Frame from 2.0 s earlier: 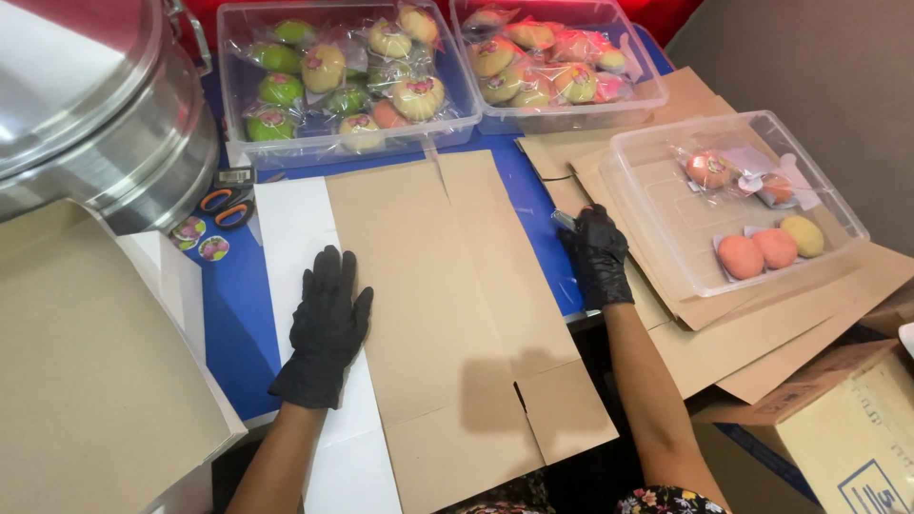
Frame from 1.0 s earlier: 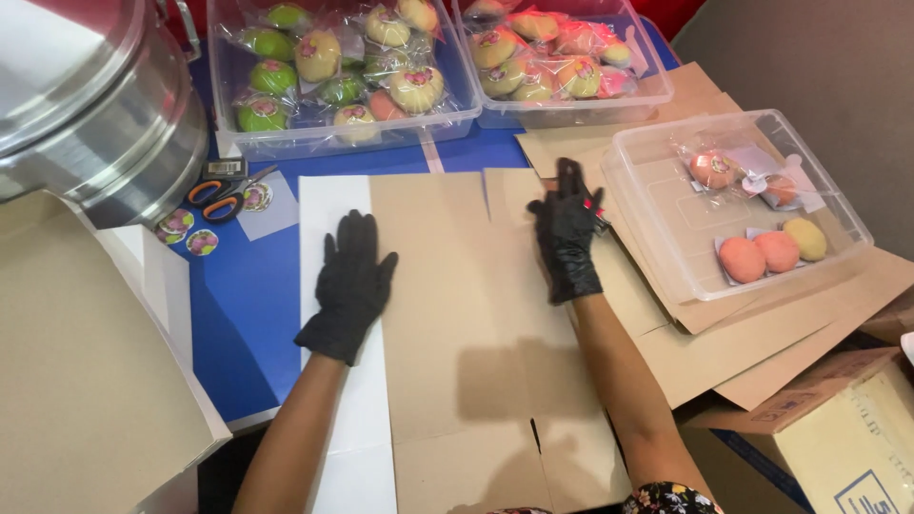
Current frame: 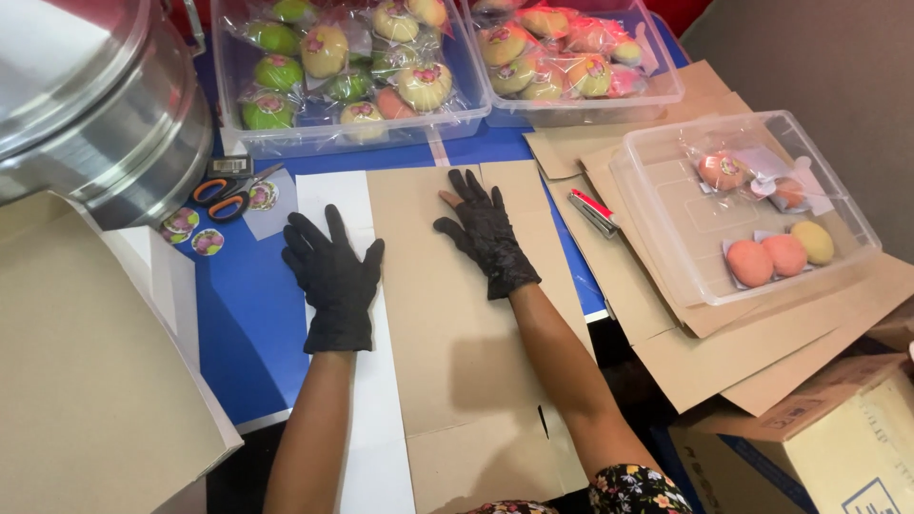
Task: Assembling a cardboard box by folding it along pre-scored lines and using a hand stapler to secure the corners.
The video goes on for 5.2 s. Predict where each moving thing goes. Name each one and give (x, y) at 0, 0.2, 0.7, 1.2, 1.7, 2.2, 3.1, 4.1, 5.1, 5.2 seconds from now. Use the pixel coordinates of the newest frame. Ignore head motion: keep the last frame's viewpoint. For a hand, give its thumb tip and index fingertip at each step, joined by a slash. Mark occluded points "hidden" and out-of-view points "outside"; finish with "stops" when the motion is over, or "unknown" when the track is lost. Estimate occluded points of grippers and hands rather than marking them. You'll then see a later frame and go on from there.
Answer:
brown and white cardboard box blank: (450, 340) (451, 339) (443, 340) (444, 337) (453, 327) (456, 319) (451, 323) (441, 313) (449, 306) (452, 316)
left hand: (383, 244)/(332, 210) (367, 232)/(335, 196) (289, 198)/(285, 184) (365, 203)/(353, 228) (346, 201)/(343, 223) (350, 197)/(346, 224) (372, 220)/(349, 203) (397, 227)/(351, 193) (411, 230)/(376, 194) (411, 240)/(377, 204)
right hand: (437, 223)/(438, 191) (437, 223)/(439, 192) (438, 219)/(441, 192) (443, 213)/(444, 190) (499, 182)/(486, 140) (506, 191)/(481, 150) (494, 215)/(482, 188) (471, 212)/(477, 179) (478, 207)/(484, 173) (482, 214)/(484, 181)

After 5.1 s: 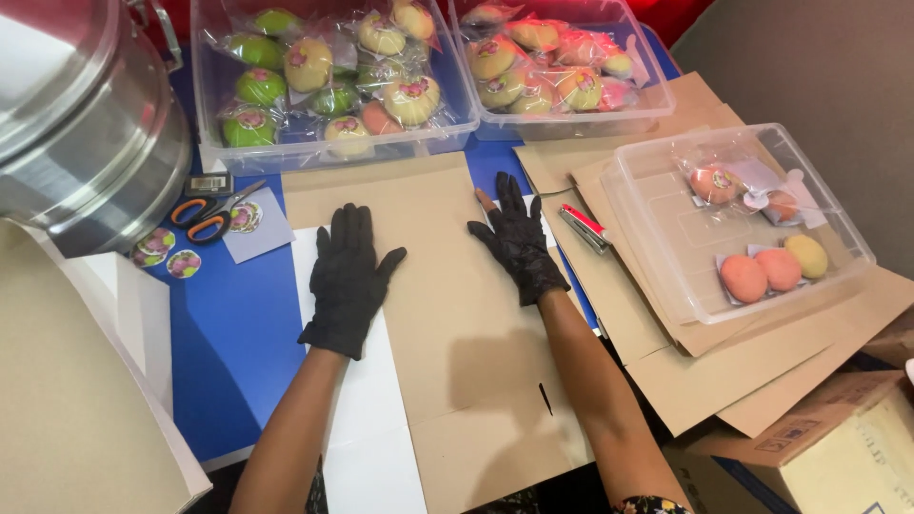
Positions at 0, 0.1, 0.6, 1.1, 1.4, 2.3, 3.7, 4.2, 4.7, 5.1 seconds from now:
brown and white cardboard box blank: (441, 328) (444, 339) (446, 349) (446, 351) (450, 358) (450, 377) (448, 331) (441, 338) stops
left hand: (401, 252)/(365, 215) (400, 262)/(366, 225) (397, 265)/(366, 227) (348, 247)/(294, 213) (333, 247)/(299, 217) (353, 261)/(350, 244) (386, 237)/(382, 202) stops
right hand: (470, 225)/(476, 190) (474, 233)/(476, 199) (414, 195)/(410, 161) (414, 193)/(426, 164) (443, 222)/(458, 214) (426, 294)/(422, 270) (391, 238)/(399, 192) (419, 232)/(433, 190) (418, 232)/(428, 192) (385, 256)/(381, 214)

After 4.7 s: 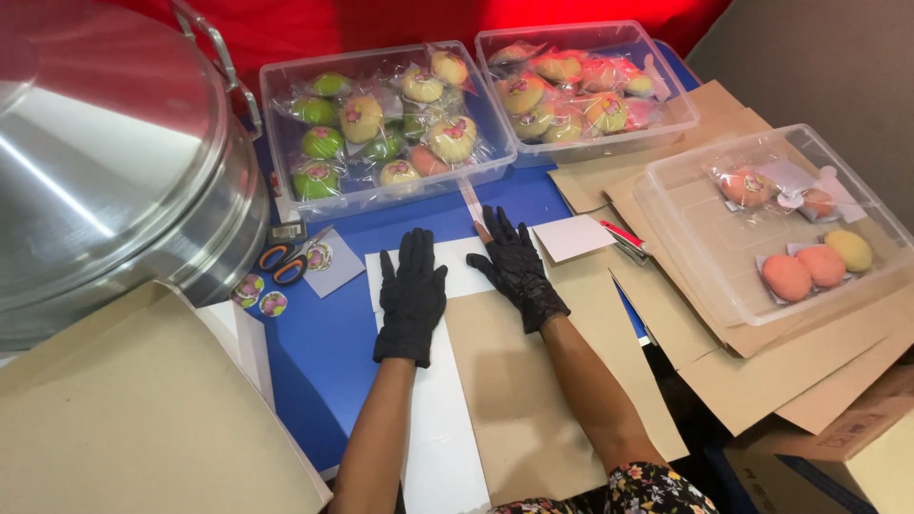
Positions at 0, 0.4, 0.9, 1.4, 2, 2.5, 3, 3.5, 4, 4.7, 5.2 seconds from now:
brown and white cardboard box blank: (494, 357) (494, 352) (498, 348) (499, 348) (478, 331) stops
left hand: (444, 266)/(431, 235) (444, 267)/(432, 234) (440, 265)/(429, 234) (440, 262)/(431, 230) (434, 256)/(433, 225) (435, 251)/(434, 221) (434, 248)/(430, 217) (414, 253)/(404, 220) (438, 250)/(434, 218) (441, 250)/(435, 217) (433, 231)/(413, 214)
right hand: (467, 258)/(472, 221) (439, 283)/(433, 244) (443, 284)/(439, 241) (468, 261)/(479, 218) (456, 259)/(450, 232) (517, 221)/(521, 192) (491, 221)/(499, 192) (471, 227)/(483, 195) (456, 233)/(457, 199) (486, 220)/(503, 191) (412, 273)/(411, 231)

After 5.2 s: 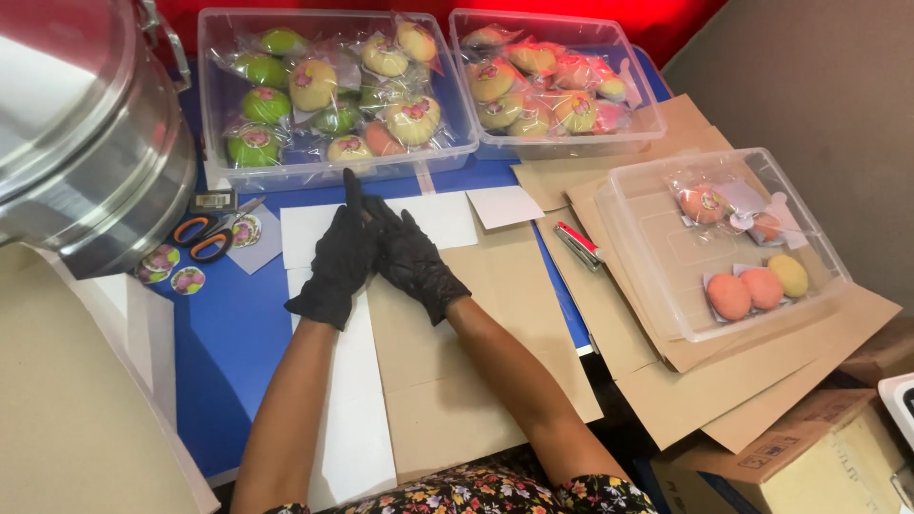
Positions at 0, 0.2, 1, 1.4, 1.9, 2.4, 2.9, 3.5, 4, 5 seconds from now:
brown and white cardboard box blank: (420, 314) (415, 313) (419, 316) (418, 316) (420, 317) (422, 317) (418, 313) (416, 316) (446, 293) (482, 267)
left hand: (381, 210)/(361, 190) (379, 236)/(365, 195) (362, 240)/(357, 204) (358, 240)/(356, 204) (353, 247)/(360, 208) (358, 243)/(361, 206) (358, 242)/(362, 207) (360, 245)/(369, 211) (390, 235)/(386, 200) (372, 234)/(344, 251)
right hand: (356, 254)/(360, 209) (394, 233)/(401, 192) (469, 203)/(485, 180) (481, 223)/(495, 203) (495, 222)/(529, 195) (495, 222)/(523, 206) (498, 209)/(523, 191) (466, 219)/(472, 189) (465, 194)/(453, 162) (400, 137)/(402, 135)

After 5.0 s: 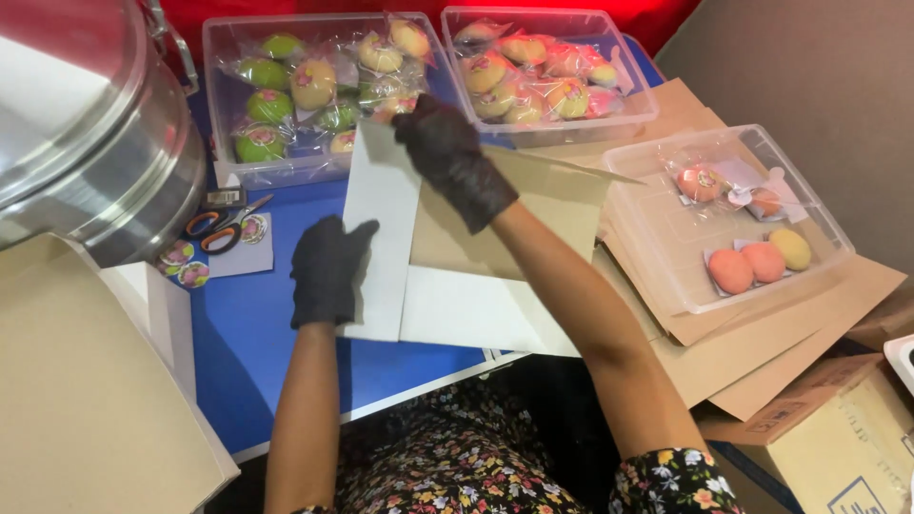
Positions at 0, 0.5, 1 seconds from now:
brown and white cardboard box blank: (478, 250) (460, 279) (460, 283)
left hand: (371, 222)/(345, 241) (362, 260)/(338, 235) (391, 234)/(381, 206)
right hand: (392, 126)/(395, 125) (367, 185)/(386, 188) (395, 190)/(392, 191)

